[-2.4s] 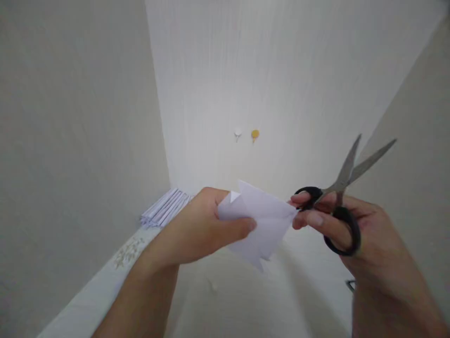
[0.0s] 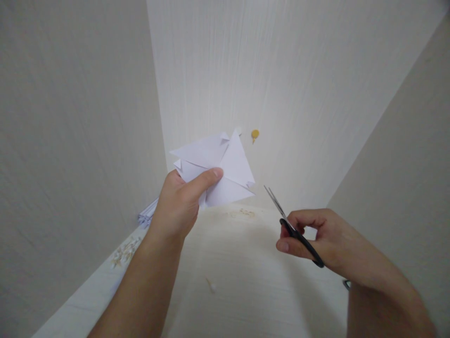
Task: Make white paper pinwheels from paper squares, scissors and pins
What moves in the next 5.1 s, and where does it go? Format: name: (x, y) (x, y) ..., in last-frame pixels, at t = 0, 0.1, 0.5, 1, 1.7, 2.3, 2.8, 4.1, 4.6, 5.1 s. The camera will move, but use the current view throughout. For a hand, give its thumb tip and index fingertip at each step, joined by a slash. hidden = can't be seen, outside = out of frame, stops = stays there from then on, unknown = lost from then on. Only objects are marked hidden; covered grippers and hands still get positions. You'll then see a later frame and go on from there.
white paper square with diagonal cuts: (217, 171) (217, 170) (219, 172) (220, 173) (219, 173) (217, 180) (243, 225) (239, 190) (232, 184) (219, 168)
black-handled scissors: (289, 224) (285, 229) (284, 229) (283, 228) (284, 228) (290, 219) (302, 214) (313, 195) (299, 193) (288, 226)
left hand: (224, 170)/(218, 155) (225, 169)/(219, 153) (227, 170)/(225, 157) (227, 171)/(225, 159) (224, 172)/(223, 166) (223, 181)/(221, 175) (241, 232)/(244, 235) (233, 186)/(235, 186) (235, 183)/(237, 180) (225, 168)/(227, 158)
right hand: (274, 245)/(289, 249) (273, 251)/(287, 253) (270, 250)/(291, 255) (270, 247)/(294, 253) (269, 246)/(306, 250) (273, 233)/(292, 243) (271, 231)/(278, 228) (272, 203)/(280, 211) (260, 204)/(267, 219) (270, 247)/(289, 253)

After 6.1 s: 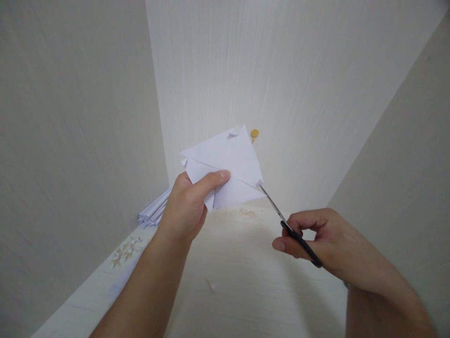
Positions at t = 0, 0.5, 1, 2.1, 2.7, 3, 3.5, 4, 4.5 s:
white paper square with diagonal cuts: (224, 169) (224, 169) (224, 169) (225, 170) (219, 176) (167, 265) outside outside (238, 288)
black-handled scissors: (288, 226) (287, 225) (286, 224) (285, 224) (277, 233) (266, 259) (242, 259) (251, 258) (251, 258)
left hand: (233, 172)/(228, 156) (233, 172)/(227, 153) (233, 172)/(227, 153) (233, 171)/(227, 156) (222, 176)/(219, 174) (168, 268)/(172, 258) outside outside (237, 293)/(236, 287)
right hand: (272, 243)/(304, 252) (270, 238)/(301, 248) (269, 239)/(301, 249) (268, 239)/(302, 251) (270, 254)/(287, 260) (273, 283)/(284, 295) (244, 279)/(252, 271) (222, 301)/(221, 305) (291, 241)/(274, 238)

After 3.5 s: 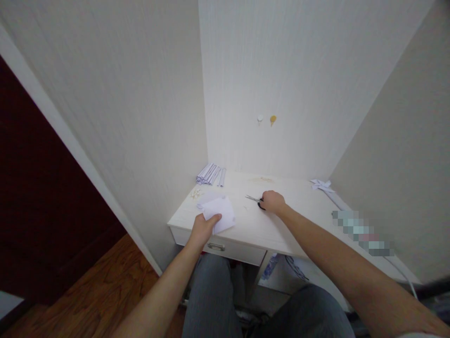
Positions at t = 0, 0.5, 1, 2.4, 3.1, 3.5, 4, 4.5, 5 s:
white paper square with diagonal cuts: (219, 215) (220, 211) (259, 198) (286, 162) (288, 164) (287, 163) (285, 164) (283, 154) (282, 161)
small white-tipped stick pin: (245, 208) hidden hidden (298, 155) (296, 155) (295, 156) (306, 142) (292, 157) (294, 155)
left hand: (222, 215)/(219, 214) (221, 211)/(220, 208) (259, 198)/(258, 198) (286, 152)/(286, 154) (288, 152)/(288, 154) (287, 153)/(288, 155) (284, 151)/(282, 153) stops
right hand: (260, 202)/(263, 201) (251, 207)/(250, 210) (281, 186)/(274, 186) (292, 154)/(291, 154) (291, 152)/(291, 155) (289, 153)/(288, 156) (305, 148)/(303, 145) (292, 155)/(289, 154) (295, 153)/(292, 153)

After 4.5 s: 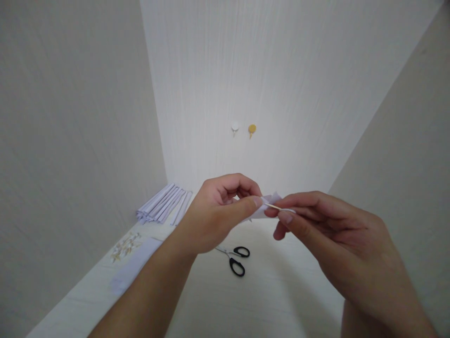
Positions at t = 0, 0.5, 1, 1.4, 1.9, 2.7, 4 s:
white paper square with diagonal cuts: (260, 207) (258, 234) (255, 239) (256, 245) (255, 244) (256, 252) (275, 288)
left hand: (266, 200)/(261, 201) (267, 204)/(261, 204) (273, 205)/(265, 207) (270, 206)/(264, 207) (274, 204)/(263, 210) (285, 208)/(274, 218) (277, 256)/(268, 255)
right hand: (281, 215)/(274, 206) (288, 211)/(282, 206) (283, 215)/(279, 211) (286, 215)/(279, 212) (287, 214)/(279, 213) (286, 214)/(278, 214) (367, 306)/(387, 312)

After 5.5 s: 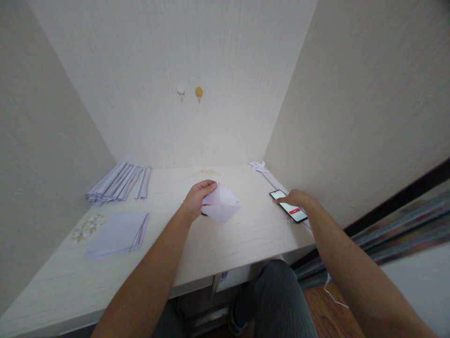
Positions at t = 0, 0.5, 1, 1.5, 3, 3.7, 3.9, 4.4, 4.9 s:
white paper square with diagonal cuts: (221, 204) (206, 207) (201, 210) (204, 212) (204, 214) (204, 211) (204, 212) (205, 213) (204, 206)
small white-tipped stick pin: hidden (208, 185) (204, 191) (207, 192) (206, 194) (206, 190) (208, 190) (210, 193) (211, 188)
left hand: (219, 185)/(216, 187) (207, 189)/(204, 193) (204, 191)/(202, 194) (207, 192)/(205, 196) (207, 196)/(205, 198) (206, 192)/(205, 196) (207, 193)/(206, 197) (207, 194)/(206, 197) (205, 194)/(205, 191)
right hand: (276, 201)/(286, 200) (212, 185)/(210, 182) (207, 191)/(204, 190) (252, 187)/(255, 181) (274, 200)/(284, 193) (208, 192)/(206, 191) (208, 194)/(207, 192) (212, 194)/(211, 193) (212, 190)/(214, 190)

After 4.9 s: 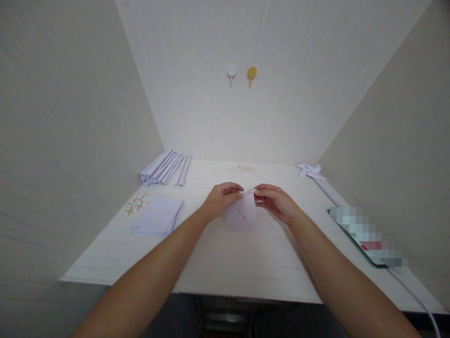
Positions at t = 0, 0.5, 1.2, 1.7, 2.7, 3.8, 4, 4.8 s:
white paper square with diagonal cuts: (240, 210) (238, 210) (237, 213) (239, 212) (239, 211) (239, 208) (239, 204) (239, 201)
small white-tipped stick pin: (252, 190) (247, 193) (249, 195) (249, 197) (245, 199) (251, 193) (251, 191) (250, 190)
left hand: (244, 196)/(244, 192) (243, 198)/(242, 194) (242, 200)/(242, 196) (238, 199)/(241, 197) (238, 202)/(240, 201) (231, 198)/(232, 189) (229, 197)/(230, 188) (230, 193)/(230, 186)
right hand: (253, 193)/(255, 193) (249, 196)/(251, 197) (250, 194)/(252, 198) (250, 197)/(252, 200) (246, 200)/(249, 204) (249, 194)/(251, 196) (251, 190)/(253, 192) (251, 189)/(254, 192)

